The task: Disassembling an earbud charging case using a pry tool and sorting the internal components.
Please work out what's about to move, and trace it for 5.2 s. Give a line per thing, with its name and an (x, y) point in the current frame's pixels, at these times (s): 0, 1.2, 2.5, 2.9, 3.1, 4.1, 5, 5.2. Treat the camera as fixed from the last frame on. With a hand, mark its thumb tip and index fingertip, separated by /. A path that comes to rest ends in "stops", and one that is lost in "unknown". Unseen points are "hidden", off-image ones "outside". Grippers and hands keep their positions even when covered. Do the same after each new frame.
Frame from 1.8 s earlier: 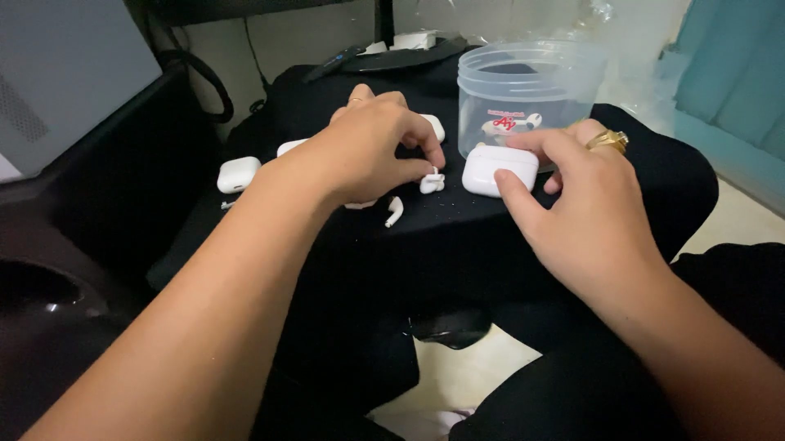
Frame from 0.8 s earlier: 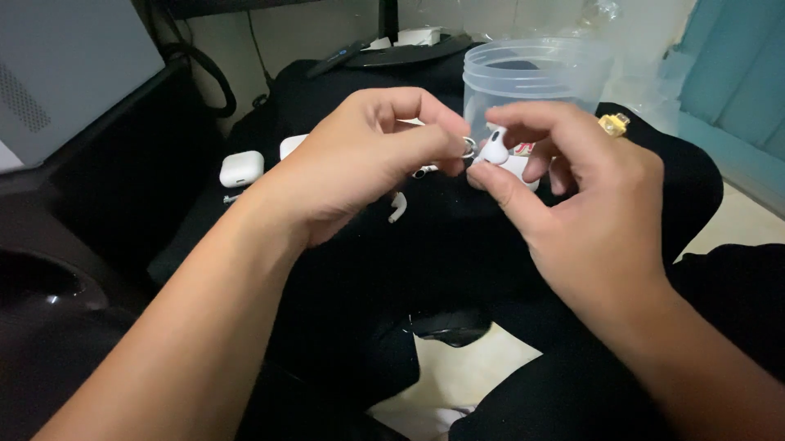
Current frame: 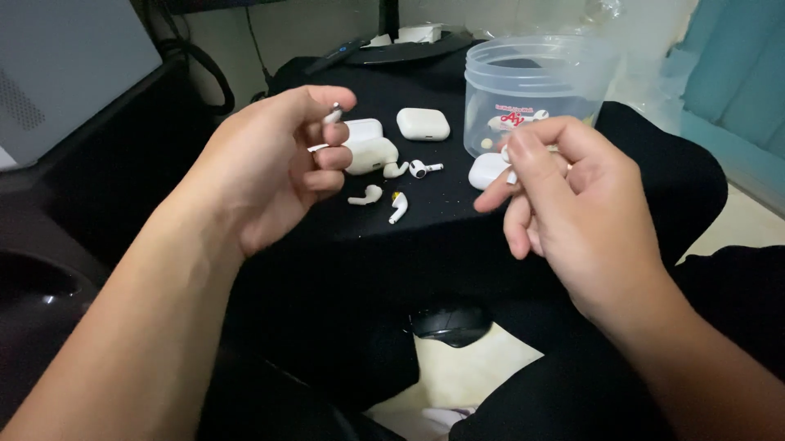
white earbud: (509, 163) (566, 127) (406, 199) stops
white earbud: (397, 207) (540, 46) hidden hidden hidden hidden hidden hidden
white earbud: (424, 168) (424, 168) (434, 157) (456, 177) (454, 175) (445, 170) (399, 169) (404, 180)
left hand: (330, 95)/(349, 99) (532, 19)/(537, 5) (421, 167)/(409, 165) (460, 168)/(429, 193) (455, 163)/(428, 192) (444, 157)/(432, 179) (383, 174)/(380, 175) (387, 159)/(390, 160)
right hand: (520, 141)/(502, 151) (551, 133)/(545, 111) (498, 174)/(483, 150) (464, 188)/(457, 167) (465, 183)/(468, 180) (456, 178)/(465, 164) (598, 57)/(598, 36) (556, 110)/(570, 48)

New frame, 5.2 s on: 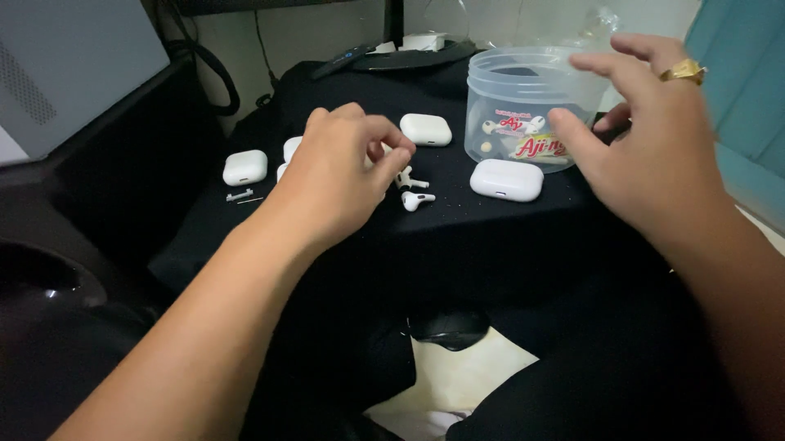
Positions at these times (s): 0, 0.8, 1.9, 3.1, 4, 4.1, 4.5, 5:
clear plastic jar: (535, 109) (540, 102) (564, 88) (683, 62) (670, 51) (687, 51) (707, 68) (724, 82)
small handful of white earbuds: hidden hidden (417, 166) hidden (474, 128) (496, 125) (598, 111) (588, 122)
left hand: (400, 159)/(402, 160) (445, 196)/(410, 165) (424, 176)/(406, 166) (457, 152)/(437, 155) (439, 155)/(436, 147) (447, 153)/(444, 150) (563, 122)/(560, 116) (567, 101)/(543, 101)
right hand: (566, 118)/(582, 58) (563, 124)/(589, 73) (589, 111)/(613, 84) (688, 73)/(731, 53) (675, 68)/(763, 42) (708, 61)/outside (774, 39)/outside outside

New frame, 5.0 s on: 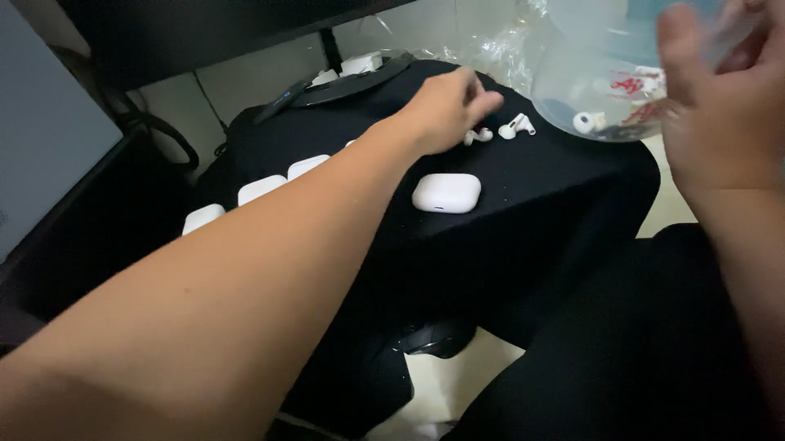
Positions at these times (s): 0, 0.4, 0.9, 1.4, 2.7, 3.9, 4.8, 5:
clear plastic jar: (607, 67) (582, 86) (567, 127) (543, 129) (550, 153) (596, 103) (317, 60) (173, 118)
bunch of white earbuds: hidden (612, 83) hidden hidden (578, 112) (498, 133) stops
left hand: (498, 101)/(478, 104) (450, 41)/(461, 38) (484, 45)/(496, 41) (405, 128)/(416, 126) (663, 19)/(665, 98) (467, 78)/(467, 92) (256, 38)/(246, 22) (127, 115)/(112, 104)
right hand: (675, 17)/(718, 13) (668, 51)/(679, 77) (628, 68)/(665, 62) (630, 76)/(659, 61) (606, 79)/(654, 53) outside/(661, 74) (618, 20)/outside (570, 86)/(574, 51)

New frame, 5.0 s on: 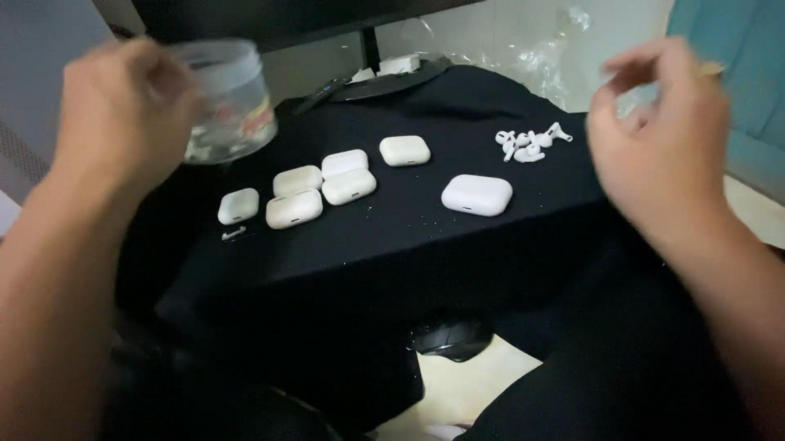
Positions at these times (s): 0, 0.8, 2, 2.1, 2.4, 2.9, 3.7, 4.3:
clear plastic jar: (221, 102) (198, 151) stops
white earbud charging case: (477, 195) (451, 190) (423, 172) (419, 171) (427, 158) (459, 162) (478, 163) (472, 165)
black iFixit pry tool: (321, 94) (321, 94) (321, 94) (321, 94) (321, 94) (321, 94) (334, 77) (369, 122)
left hand: (178, 96)/(165, 85) (327, 153)/(343, 149) (390, 151)/(402, 166) (382, 143)/(400, 165) (382, 149)/(402, 149) (412, 167)/(410, 169) (299, 84)/(306, 68) (372, 149)/(354, 138)
right hand: (612, 97)/(621, 63) (434, 175)/(448, 140) (433, 188)/(415, 153) (431, 187)/(416, 134) (444, 171)/(429, 125) (455, 132)/(432, 130) (471, 127)/(445, 141) (487, 128)/(435, 128)

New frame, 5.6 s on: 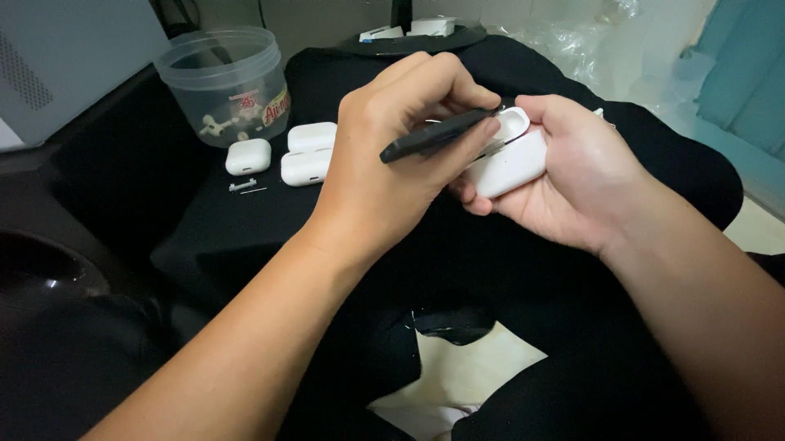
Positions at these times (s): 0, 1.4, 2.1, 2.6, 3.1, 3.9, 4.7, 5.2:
white earbud charging case: (507, 154) (504, 158) (494, 171) (496, 180) (514, 147) (514, 146) (516, 150) (522, 151)
black iFixit pry tool: (439, 134) (440, 124) (399, 103) (395, 107) (418, 115) (437, 101) (452, 123) (446, 126)
left hand: (490, 129)/(486, 114) (491, 122)/(486, 106) (449, 111)/(453, 102) (439, 110)/(444, 104) (467, 118)/(471, 101) (478, 117)/(484, 86) (496, 143)/(496, 124) (488, 147)/(491, 131)
right hand: (515, 106)/(459, 131) (502, 113)/(454, 139) (495, 114)/(447, 154) (498, 126)/(450, 172) (529, 95)/(464, 123) (532, 97)/(469, 113) (523, 108)/(474, 120) (526, 98)/(457, 132)

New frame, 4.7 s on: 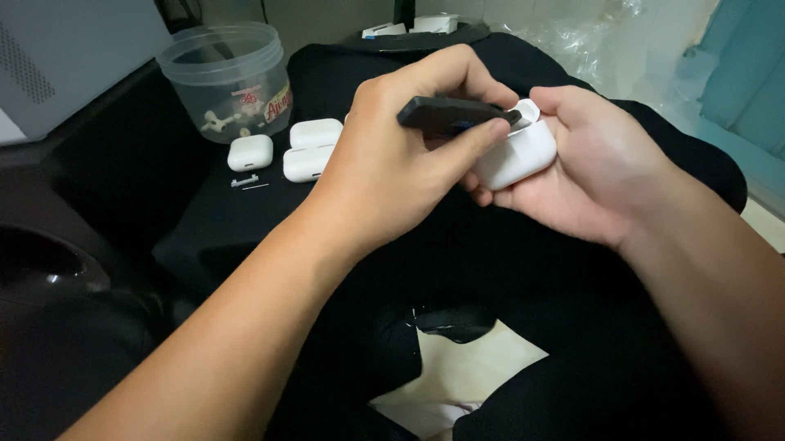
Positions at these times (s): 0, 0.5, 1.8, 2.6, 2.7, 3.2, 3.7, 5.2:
white earbud charging case: (519, 146) (524, 147) (526, 140) (525, 148) (532, 142) (518, 140) (520, 141) (503, 133)
black iFixit pry tool: (456, 116) (450, 119) (441, 106) (470, 89) (482, 106) (425, 83) (449, 73) (419, 54)
left hand: (500, 137)/(500, 118) (492, 141)/(495, 124) (490, 116)/(488, 94) (512, 115)/(497, 84) (515, 126)/(516, 90) (485, 93)/(477, 69) (505, 100)/(496, 68) (478, 79)/(472, 43)
right hand: (526, 104)/(476, 115) (529, 93)/(459, 128) (528, 83)/(477, 119) (514, 91)/(461, 113) (509, 103)/(464, 115) (511, 88)/(455, 119) (516, 79)/(454, 96) (512, 74)/(450, 107)

